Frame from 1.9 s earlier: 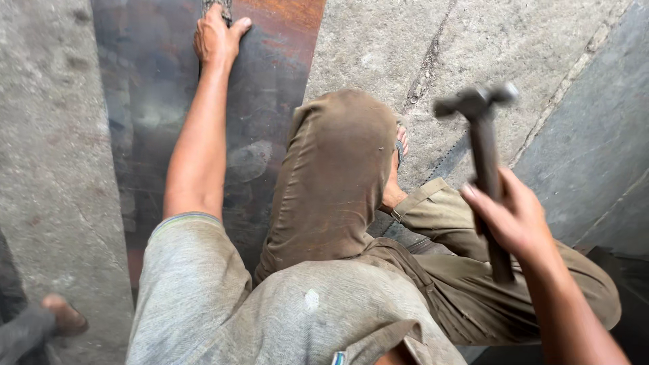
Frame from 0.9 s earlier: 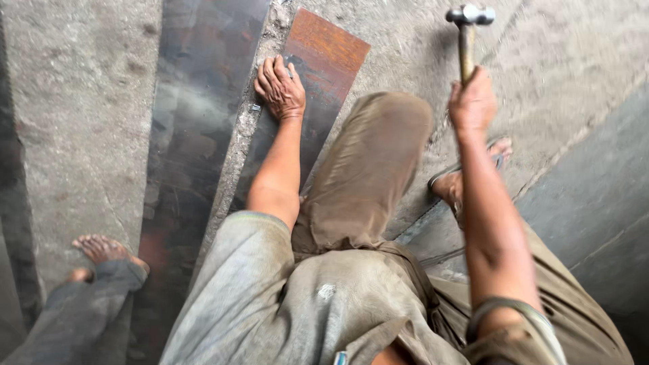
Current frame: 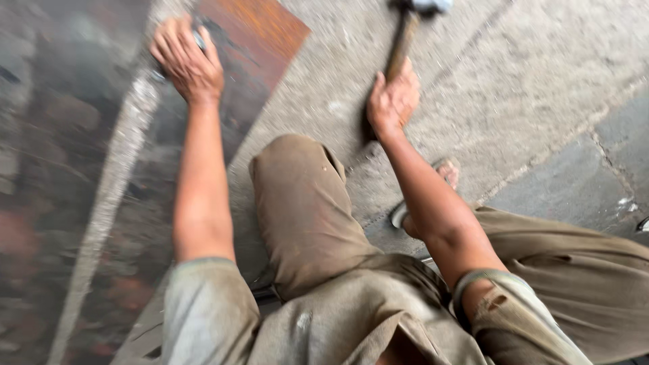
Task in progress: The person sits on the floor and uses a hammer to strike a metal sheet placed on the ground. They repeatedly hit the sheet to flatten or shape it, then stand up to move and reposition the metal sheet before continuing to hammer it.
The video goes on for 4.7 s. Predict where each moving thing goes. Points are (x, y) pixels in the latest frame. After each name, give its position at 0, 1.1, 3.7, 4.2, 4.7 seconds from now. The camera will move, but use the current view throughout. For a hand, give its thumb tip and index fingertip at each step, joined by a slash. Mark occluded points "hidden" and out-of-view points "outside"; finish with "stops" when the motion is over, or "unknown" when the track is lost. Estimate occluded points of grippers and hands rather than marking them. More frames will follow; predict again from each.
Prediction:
ball-peen hammer with wooden handle: (400, 56) (378, 90) (383, 145) (406, 177) (414, 147)
narrow long metal sheet with rusty end: (137, 238) (173, 238) stops
small steel punch: (200, 41) (292, 84) hidden hidden hidden
left hand: (203, 28)/(186, 14) (293, 82)/(278, 80) unknown
right hand: (381, 75)/(412, 58) (375, 102)/(375, 104) (390, 157)/(381, 165) (379, 186)/(372, 167) (417, 155)/(408, 166)

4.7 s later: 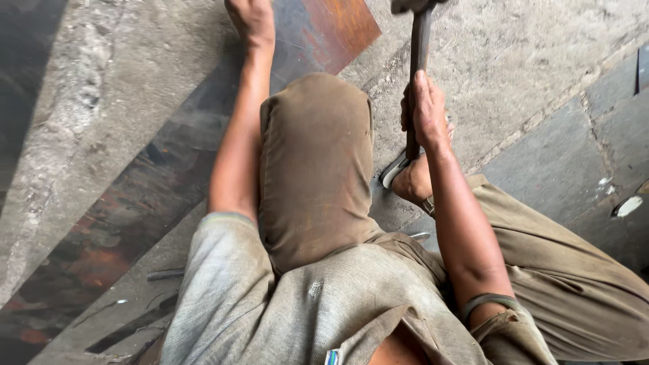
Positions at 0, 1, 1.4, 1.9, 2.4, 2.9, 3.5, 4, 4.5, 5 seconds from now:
ball-peen hammer with wooden handle: (418, 66) (414, 35) (413, 26) (429, 28) (425, 34) outside outside outside outside outside
wide long metal sheet with rusty end: (22, 81) (22, 81) (22, 81) outside (42, 57) (64, 79) (35, 81) stops
small steel punch: hidden (156, 90) outside outside outside outside outside hidden hidden hidden
left hand: outside (182, 99)/(153, 90) outside outside outside outside outside outside outside outside
right hand: (422, 73)/(409, 93) (412, 45)/(425, 77) (411, 30)/(433, 59) (433, 32)/(449, 71) (427, 39)/(438, 72) outside outside outside outside/(375, 7) outside

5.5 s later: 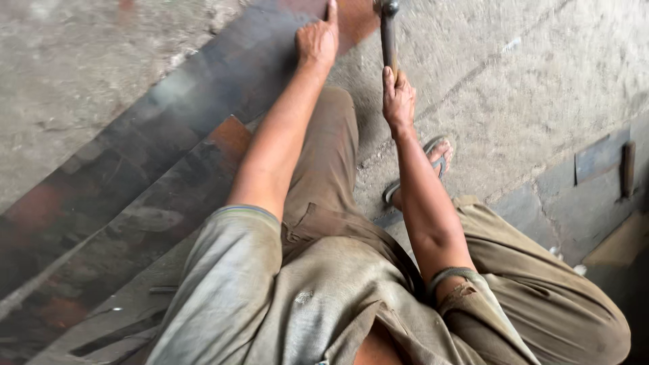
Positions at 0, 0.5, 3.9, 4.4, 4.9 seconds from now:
ball-peen hammer with wooden handle: (390, 53) (420, 101) outside outside (420, 74)
wide long metal sheet with rusty end: (117, 157) (115, 162) outside stops
small steel punch: hidden (336, 31) hidden hidden (107, 1)
left hand: (328, 30)/(329, 1) (337, 40)/(337, 21) unknown
right hand: (390, 67)/(394, 78) (435, 93)/(413, 114) outside outside (438, 88)/(446, 64)

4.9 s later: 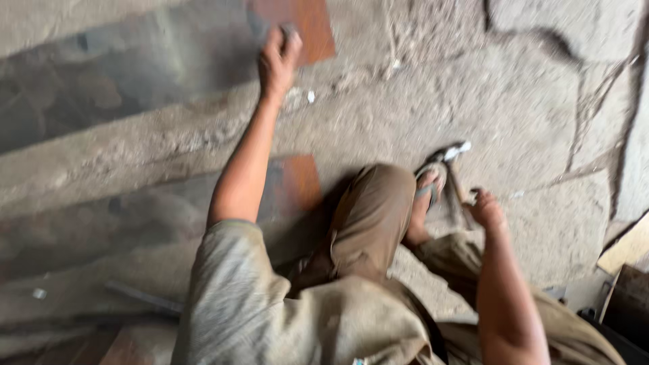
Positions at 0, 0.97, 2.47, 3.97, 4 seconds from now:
small steel punch: (288, 32) (283, 148) stops
left hand: (295, 38)/(292, 43) (290, 161)/(259, 146) outside unknown
right hand: (464, 200)/(474, 186) outside/(608, 352) outside unknown

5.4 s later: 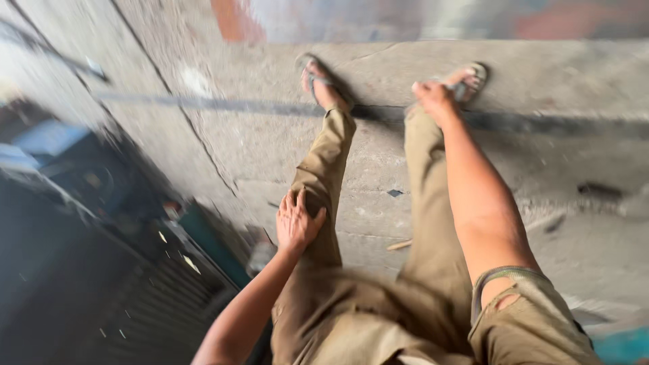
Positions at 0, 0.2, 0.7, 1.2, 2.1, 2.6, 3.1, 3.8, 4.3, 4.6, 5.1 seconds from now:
wide long metal sheet with rusty end: (446, 18) (446, 18) (422, 6) (491, 97) hidden outside outside outside outside outside outside
left hand: (322, 211)/(297, 188) (313, 205)/(293, 187) (307, 202)/(288, 184) (310, 197)/(298, 183) unknown
right hand: (416, 85)/(420, 88) (401, 43)/(401, 53) (411, 20)/(397, 29) (428, 92)/(420, 96) (443, 270)/(417, 259) (406, 290)/(406, 276) (406, 329)/(409, 312) outside outside outside outside

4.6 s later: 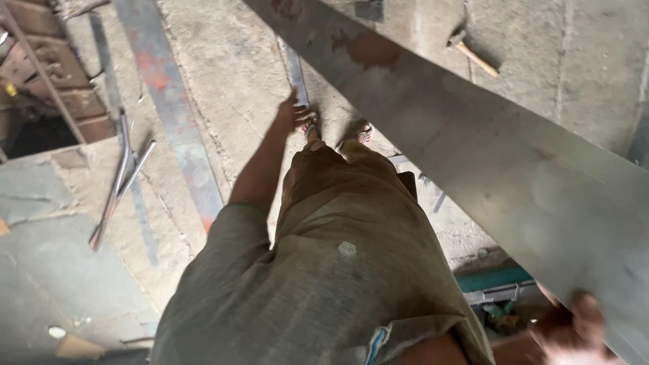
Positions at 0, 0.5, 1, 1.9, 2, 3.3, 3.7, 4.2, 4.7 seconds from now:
wide long metal sheet with rusty end: (441, 127) (463, 150) (502, 136) (633, 95) outside outside outside outside outside
left hand: (294, 86)/(298, 99) (344, 70)/(348, 75) (400, 33)/(401, 42) (543, 8)/(543, 18) (593, 1)/(591, 12) outside outside outside outside
right hand: (582, 291)/(581, 292) (618, 307)/(590, 330) outside outside outside outside outside outside outside

